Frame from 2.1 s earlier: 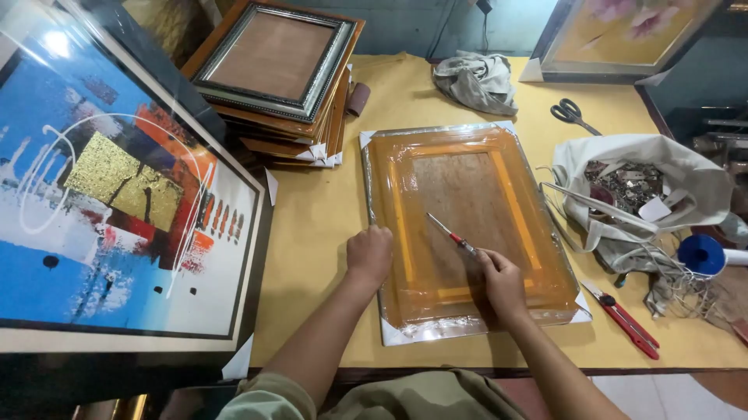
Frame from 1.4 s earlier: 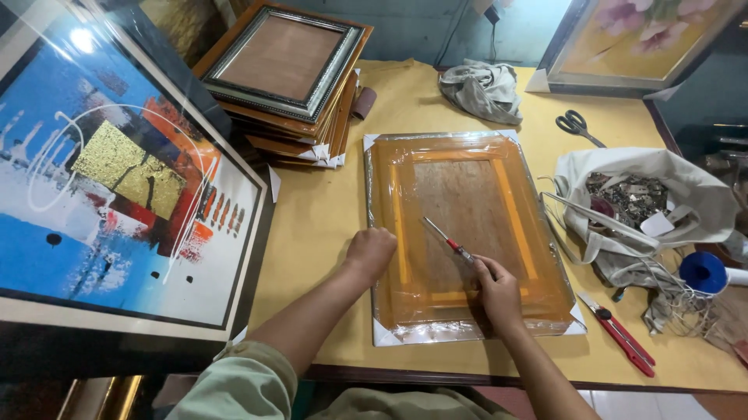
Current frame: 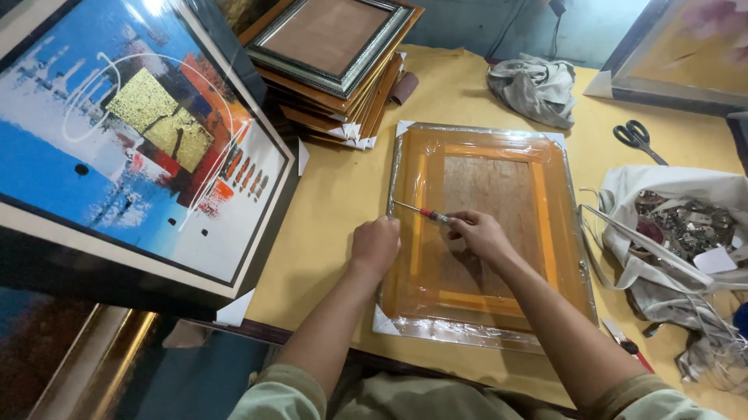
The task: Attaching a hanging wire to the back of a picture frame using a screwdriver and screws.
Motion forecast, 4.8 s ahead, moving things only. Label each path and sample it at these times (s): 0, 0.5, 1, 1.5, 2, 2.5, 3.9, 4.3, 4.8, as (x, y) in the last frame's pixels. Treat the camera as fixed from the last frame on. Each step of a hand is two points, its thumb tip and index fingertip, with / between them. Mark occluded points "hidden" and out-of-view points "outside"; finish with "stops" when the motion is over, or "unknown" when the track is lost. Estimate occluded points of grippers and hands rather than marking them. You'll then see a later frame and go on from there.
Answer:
red and clear-handled screwdriver: (435, 216) (437, 226) (438, 227) (438, 221) (440, 222) (436, 228) (418, 200) (414, 198) (411, 195)
right hand: (445, 223)/(445, 218) (452, 233)/(454, 228) (451, 236)/(454, 228) (450, 232)/(455, 225) (452, 234)/(456, 226) (450, 237)/(454, 227) (432, 193)/(419, 185) (430, 190)/(418, 188) (422, 182)/(407, 188)

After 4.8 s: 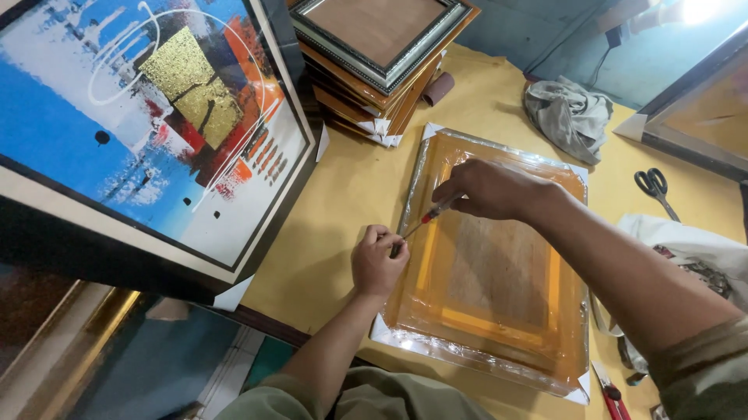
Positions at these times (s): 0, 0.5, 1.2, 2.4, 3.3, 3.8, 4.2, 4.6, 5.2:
red and clear-handled screwdriver: (434, 213) (432, 214) (429, 219) (506, 264) (607, 297) (598, 295) (594, 304) stops
left hand: (400, 248)/(398, 245) (401, 246)/(399, 245) (401, 247)/(399, 245) (396, 246)/(396, 245) (405, 244)/(403, 248) (404, 246)/(401, 248) (401, 248)/(399, 246) (466, 287)/(466, 273) outside
right hand: (449, 204)/(431, 205) (444, 209)/(428, 211) (434, 206)/(451, 216) (530, 285)/(519, 278) (616, 329)/(628, 310) (594, 327)/(598, 309) (646, 344)/(649, 332) outside outside

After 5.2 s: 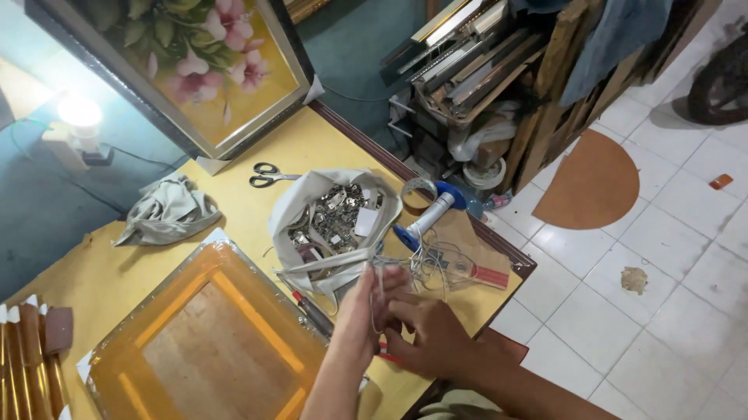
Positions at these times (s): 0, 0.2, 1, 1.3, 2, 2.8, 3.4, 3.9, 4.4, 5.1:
length of white hanging wire: (376, 306) (376, 283) (319, 287) (287, 315) outside outside outside outside stops
left hand: (372, 264)/(404, 273) (327, 237)/(345, 241) (103, 382)/(117, 379) outside outside outside outside outside outside outside
right hand: (392, 331)/(388, 334) (424, 315)/(424, 322) (454, 186)/(462, 204) (435, 185)/(425, 200) outside outside/(144, 403) outside outside outside outside

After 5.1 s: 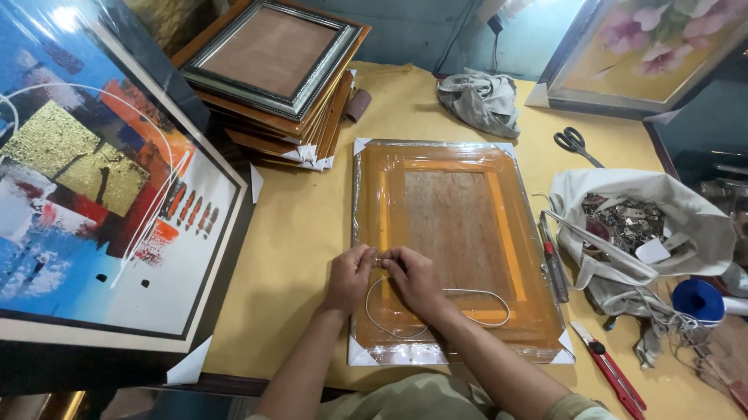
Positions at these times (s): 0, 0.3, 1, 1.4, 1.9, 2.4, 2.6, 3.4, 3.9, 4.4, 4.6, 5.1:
length of white hanging wire: (427, 309) (427, 309) (427, 308) (427, 307) (424, 307) (425, 307) (425, 306) (424, 308) (425, 307) (398, 314) (396, 313) (390, 313)
left hand: (373, 250)/(374, 265) (390, 262)/(382, 247) (372, 249)/(374, 246) (360, 262)/(357, 251) (360, 258)/(361, 260) (362, 265)/(367, 263) (359, 261)/(362, 261) (365, 260)/(366, 262) (356, 260)/(356, 253) stops
right hand: (383, 261)/(382, 260) (388, 260)/(388, 258) (387, 258)/(389, 258) (382, 261)/(386, 260) (380, 256)/(384, 255) (381, 258)/(386, 258) (381, 259)/(387, 259) (384, 256)/(389, 257) (398, 242)/(397, 245) (391, 235)/(389, 237) (390, 235)/(389, 238) (387, 233)/(375, 239)

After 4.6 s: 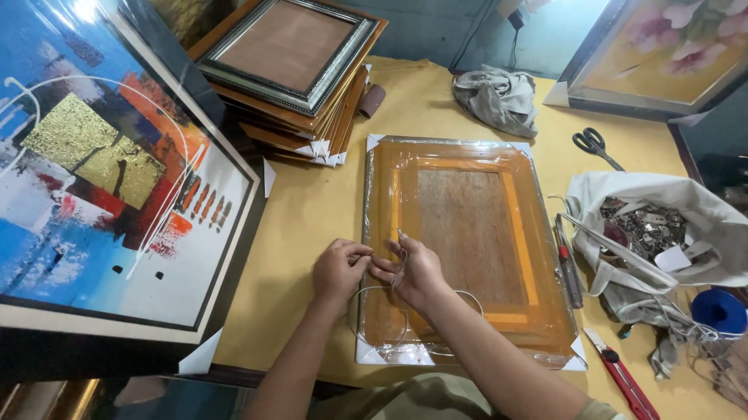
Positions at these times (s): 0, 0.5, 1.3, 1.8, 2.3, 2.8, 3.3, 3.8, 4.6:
left hand: (368, 260)/(371, 253) (366, 259)/(370, 253) (366, 260)/(370, 251) (369, 260)/(369, 253) (371, 262)/(371, 242) (378, 248)/(378, 253) (377, 242)/(367, 261) (380, 259)/(366, 247) (367, 261)/(365, 258)
right hand: (402, 236)/(401, 238) (399, 233)/(386, 239) (380, 257)/(386, 260) (378, 262)/(383, 262) (393, 250)/(392, 247) (385, 256)/(386, 254) (384, 256)/(387, 256) (389, 253)/(391, 252) (380, 263)/(381, 261)

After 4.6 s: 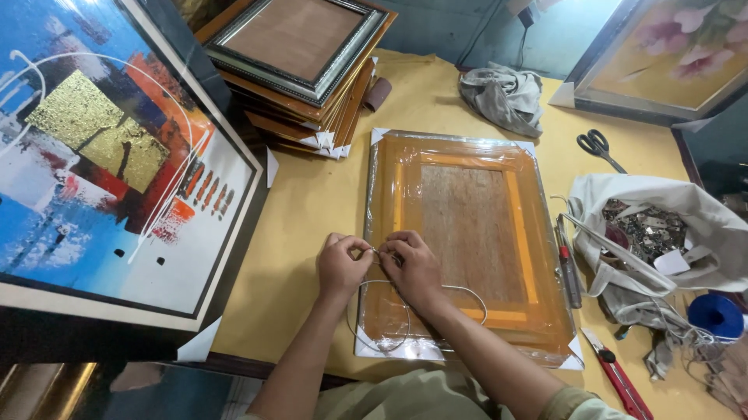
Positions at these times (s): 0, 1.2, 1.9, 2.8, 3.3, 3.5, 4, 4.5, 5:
left hand: (369, 254)/(366, 251) (368, 252)/(371, 245) (357, 250)/(356, 237) (367, 254)/(365, 247) (374, 245)/(375, 248) (376, 244)/(372, 255) (375, 251)/(373, 251) (371, 254)/(365, 250) (368, 256)/(365, 253)
right hand: (382, 256)/(382, 254) (376, 255)/(380, 250) (392, 244)/(388, 241) (381, 252)/(383, 246) (383, 252)/(385, 251) (381, 253)/(383, 249) stops

